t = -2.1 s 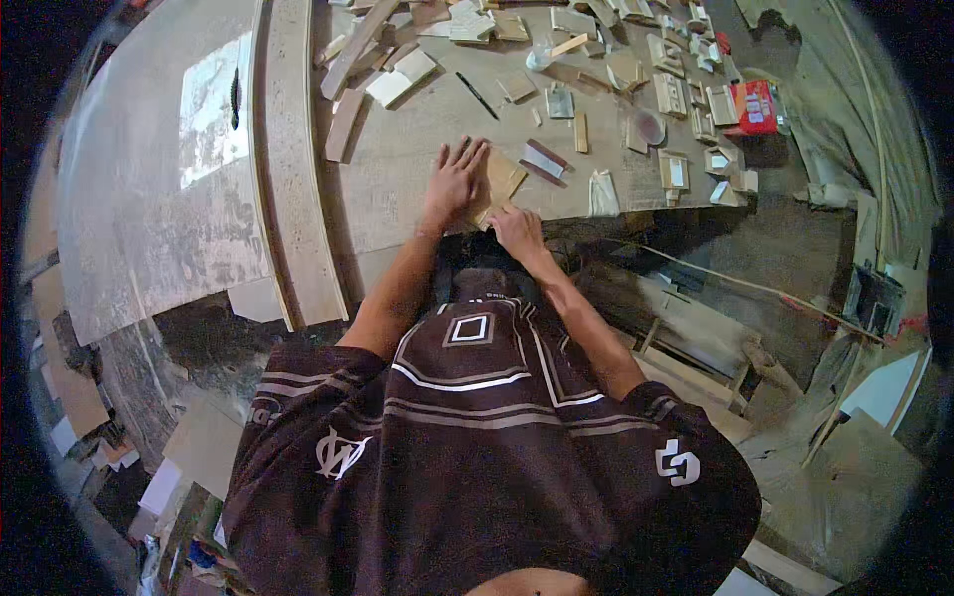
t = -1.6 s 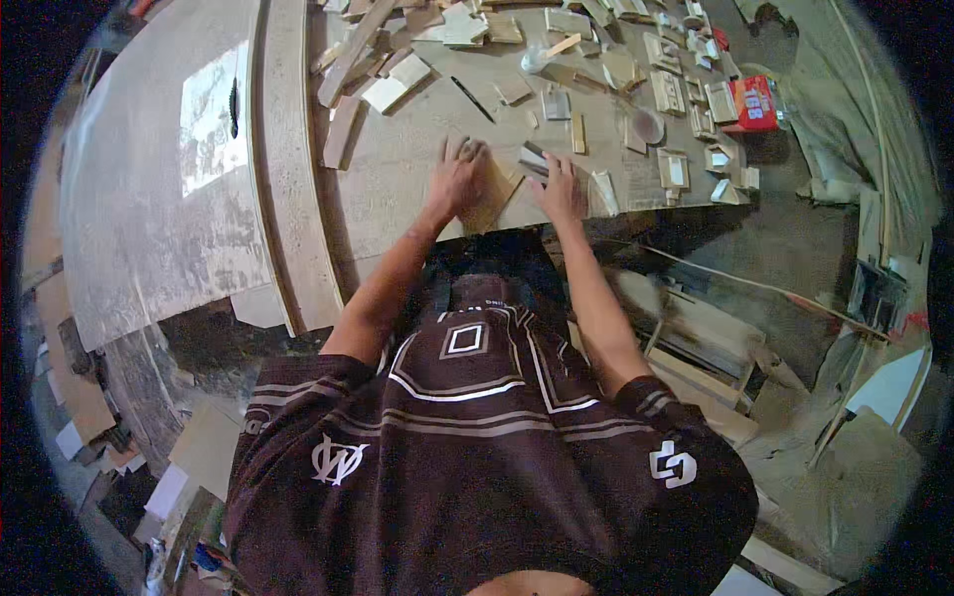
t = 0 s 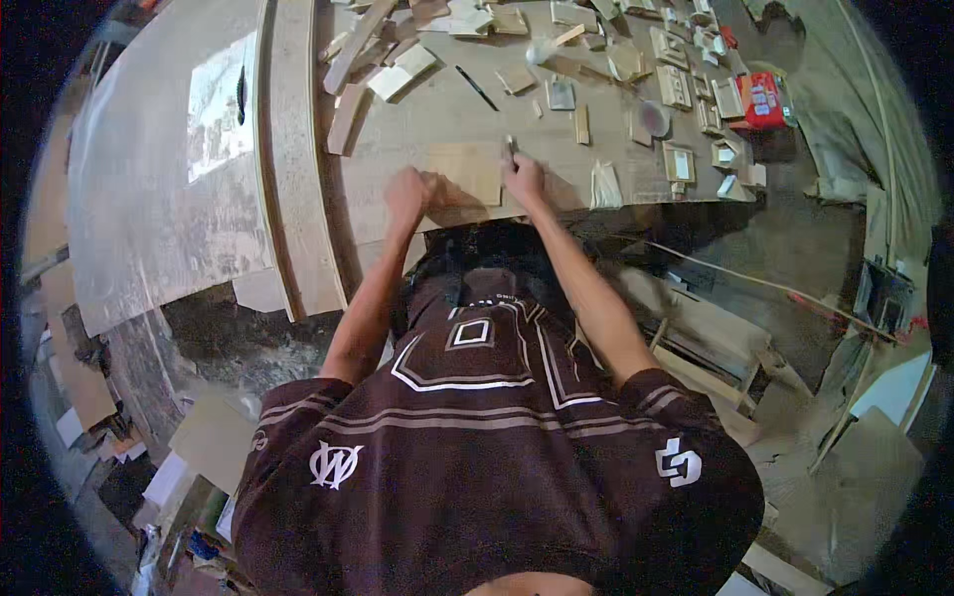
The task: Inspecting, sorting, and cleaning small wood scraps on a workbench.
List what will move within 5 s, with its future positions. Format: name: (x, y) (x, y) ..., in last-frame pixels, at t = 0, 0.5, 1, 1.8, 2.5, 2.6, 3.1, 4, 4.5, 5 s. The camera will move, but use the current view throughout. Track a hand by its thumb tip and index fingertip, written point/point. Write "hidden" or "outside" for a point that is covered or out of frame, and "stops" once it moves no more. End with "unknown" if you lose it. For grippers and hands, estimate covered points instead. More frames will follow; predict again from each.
thin square wooden panel: (464, 174) (474, 158) (480, 160) (482, 161) (487, 158) (481, 160) (487, 157) (484, 158) (491, 154) (480, 159)
sandpaper sanding block: (510, 152) (499, 181) (534, 165) (523, 172) (503, 178) (537, 154) (504, 181) (554, 148) (551, 156) (484, 156)
left hand: (437, 176)/(416, 180) (458, 144)/(474, 123) (467, 153)/(469, 130) (464, 156)/(469, 131) (462, 152)/(468, 133) (464, 152)/(466, 134) (465, 145)/(466, 134) (466, 168)/(439, 146) (460, 149)/(456, 150) (471, 164)/(466, 153)
right hand: (504, 160)/(510, 166) (500, 198)/(490, 180) (533, 187)/(532, 164) (524, 194)/(512, 174) (515, 198)/(498, 179) (540, 177)/(528, 156) (509, 195)/(505, 176) (557, 169)/(547, 152) (550, 172)/(549, 155) (502, 167)/(497, 149)

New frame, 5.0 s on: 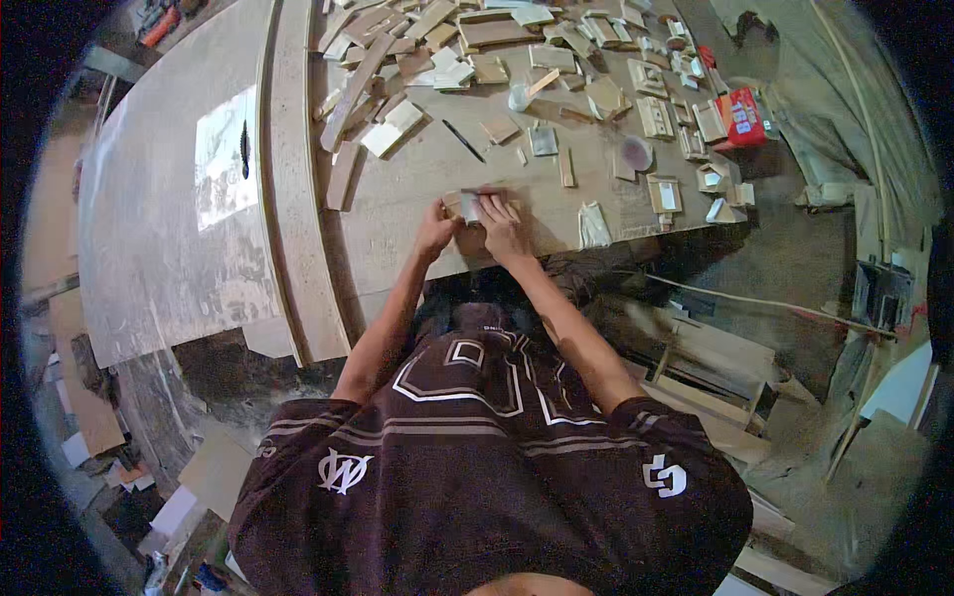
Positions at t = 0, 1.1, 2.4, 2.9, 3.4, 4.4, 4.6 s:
thin square wooden panel: (471, 209) (458, 195) (453, 197) (448, 200) (454, 196) stops
sandpaper sanding block: (474, 206) (554, 219) (470, 179) (470, 186) (469, 211) (472, 211) (473, 173)
left hand: (463, 214)/(458, 203) (446, 186)/(446, 160) (437, 207)/(436, 180) stops
right hand: (492, 216)/(487, 198) (553, 217)/(557, 220) (485, 202)/(465, 196) (492, 208)/(472, 201) (485, 219)/(467, 213) (490, 226)/(469, 221) (491, 209)/(473, 199)

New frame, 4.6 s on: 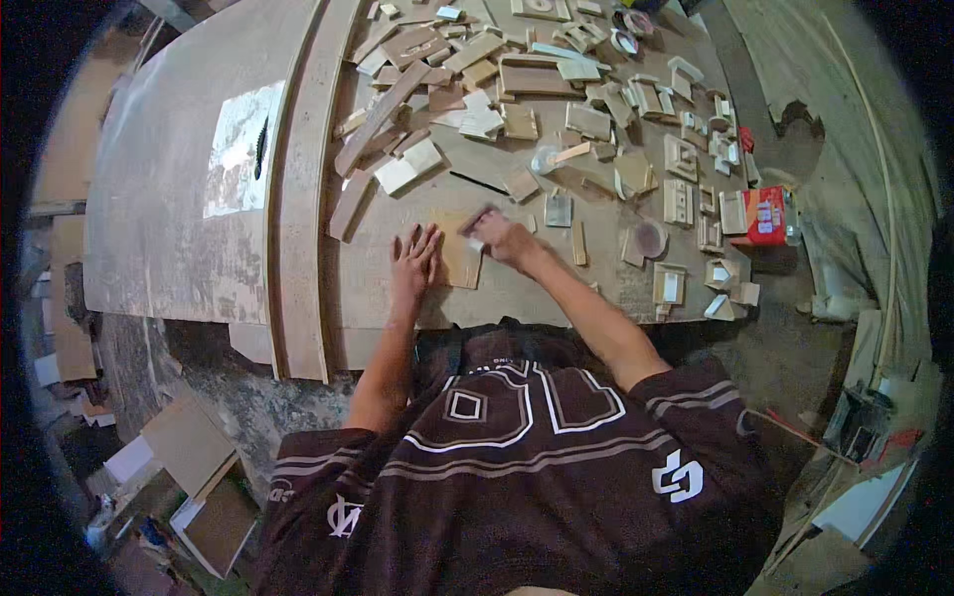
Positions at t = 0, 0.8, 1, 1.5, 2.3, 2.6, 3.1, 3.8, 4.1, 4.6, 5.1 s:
thin square wooden panel: (455, 249) (448, 243) (448, 243) (448, 243) (446, 241) (446, 241) (448, 240) (445, 224) (466, 228) (477, 249) (470, 255)
sandpaper sanding block: (479, 226) (469, 275) (474, 206) (467, 215) (490, 295) (567, 258) (544, 253) (555, 264) (551, 222) (541, 212) (553, 218)
left hand: (434, 258)/(439, 233) (429, 256)/(430, 228) (431, 254)/(433, 226) (428, 255)/(430, 228) (426, 255)/(429, 229) (414, 249)/(401, 242) (421, 251)/(410, 246) (426, 234)/(421, 232) (436, 223)/(432, 222) (440, 223)/(444, 227) (440, 213)/(443, 219)
right hand: (489, 267)/(473, 253) (494, 277)/(470, 273) (490, 234)/(472, 226) (472, 246)/(463, 237) (502, 302)/(491, 301) (565, 269)/(563, 263) (551, 262)/(551, 253) (553, 261)/(553, 258) (551, 230)/(549, 224) (548, 238)/(532, 215) (561, 249)/(536, 220)

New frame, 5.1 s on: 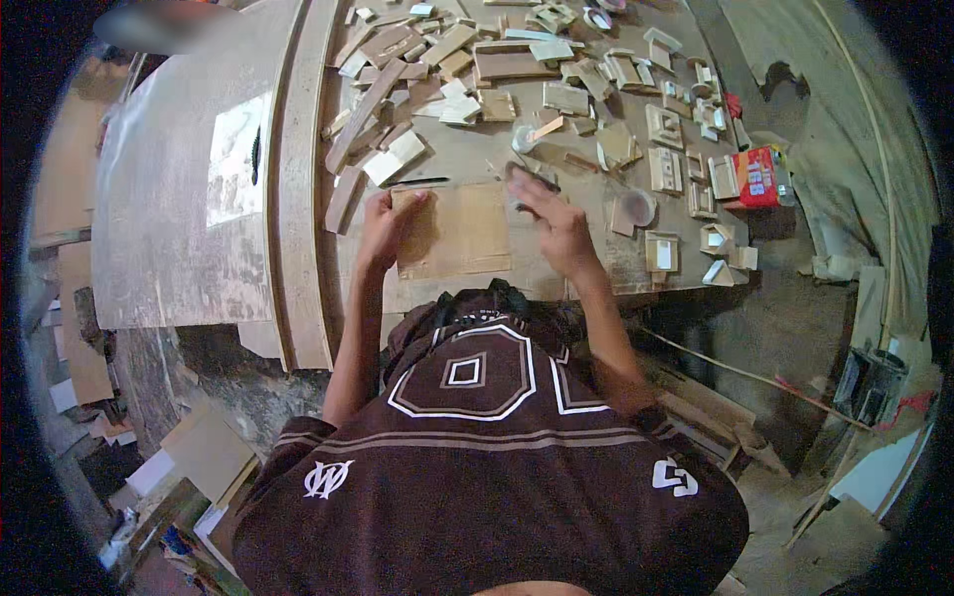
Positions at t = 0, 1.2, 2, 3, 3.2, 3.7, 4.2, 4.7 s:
thin square wooden panel: (453, 231) (446, 258) (438, 277) (470, 229) (470, 227) (477, 222) (493, 276) (486, 292)
sandpaper sanding block: (528, 188) (547, 207) (510, 262) (513, 216) (504, 228) (495, 225) (522, 231) (527, 252)
left hand: (421, 194)/(425, 199) (435, 209)/(446, 221) (439, 225)/(445, 239) (442, 196)/(448, 209) (438, 197)/(444, 208) (449, 217)/(458, 214) (466, 250)/(477, 254) (475, 255)/(475, 260)
right hand: (540, 217)/(511, 191) (562, 234)/(529, 219) (528, 288)/(502, 280) (487, 250)/(477, 230) (497, 255)/(487, 238) (485, 247)/(477, 223) (502, 260)/(488, 239) (534, 246)/(527, 258)

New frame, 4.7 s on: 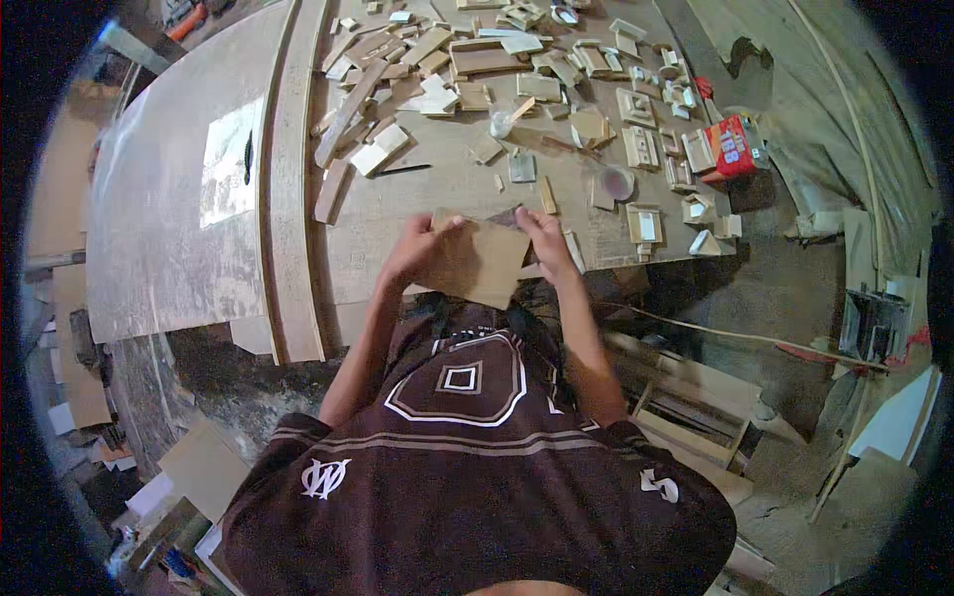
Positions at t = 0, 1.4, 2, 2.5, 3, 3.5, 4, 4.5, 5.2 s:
thin square wooden panel: (471, 261) (449, 228) (427, 190) (426, 196) (446, 221) stops
sandpaper sanding block: (508, 221) (494, 205) (564, 200) (560, 206) (570, 205) (470, 217) (456, 254) (453, 225) (430, 230)
left hand: (457, 221)/(458, 230) (427, 218)/(435, 216) (403, 195)/(405, 190) (412, 213)/(416, 210) (427, 244)/(428, 238) (421, 214)/(423, 212) (429, 209)/(421, 208) (422, 213)/(417, 212) (428, 257)/(376, 220)
right hand: (515, 213)/(509, 226) (503, 246)/(472, 240) (563, 204)/(557, 197) (558, 216)/(558, 204) (566, 214)/(564, 206) (473, 231)/(463, 220) (468, 256)/(456, 250) (459, 239)/(451, 228) (436, 244)/(425, 234)

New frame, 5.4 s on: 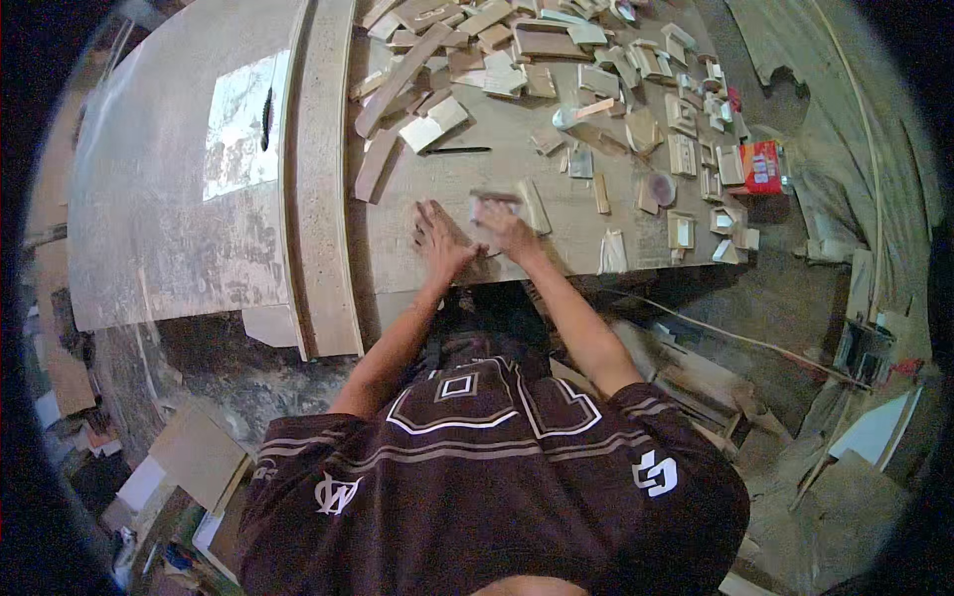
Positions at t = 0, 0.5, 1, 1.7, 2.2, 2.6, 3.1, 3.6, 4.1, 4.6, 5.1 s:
thin square wooden panel: (507, 216) (508, 216) (504, 219) (504, 219) (507, 219) (509, 218) (495, 221) (507, 215) (510, 193) (507, 193) (504, 198)
sandpaper sanding block: (490, 206) (508, 227) (547, 217) (498, 230) (517, 224) (535, 191) (530, 222) (642, 218) (650, 222) stops
black pen: (458, 149) (458, 149) (458, 149) (458, 149) (458, 149) (458, 149) (458, 149) (458, 149) (458, 149) (463, 155) (453, 181)
left hand: (482, 245)/(424, 201) (481, 248)/(426, 205) (484, 245)/(429, 200) (482, 242)/(433, 197) (482, 244)/(435, 198) (484, 245)/(434, 199) (476, 246)/(431, 197) (495, 245)/(472, 205) (464, 204)/(461, 180) (450, 162)/(449, 152) (434, 214)/(426, 218)
right hand: (501, 219)/(489, 208) (510, 240)/(497, 230) (571, 205)/(558, 203) (515, 229)/(507, 219) (526, 234)/(513, 220) (514, 214)/(506, 203) (543, 232)/(534, 218) (630, 226)/(635, 218) (557, 214)/(556, 208) (538, 197)/(545, 182) (537, 195)/(546, 181)

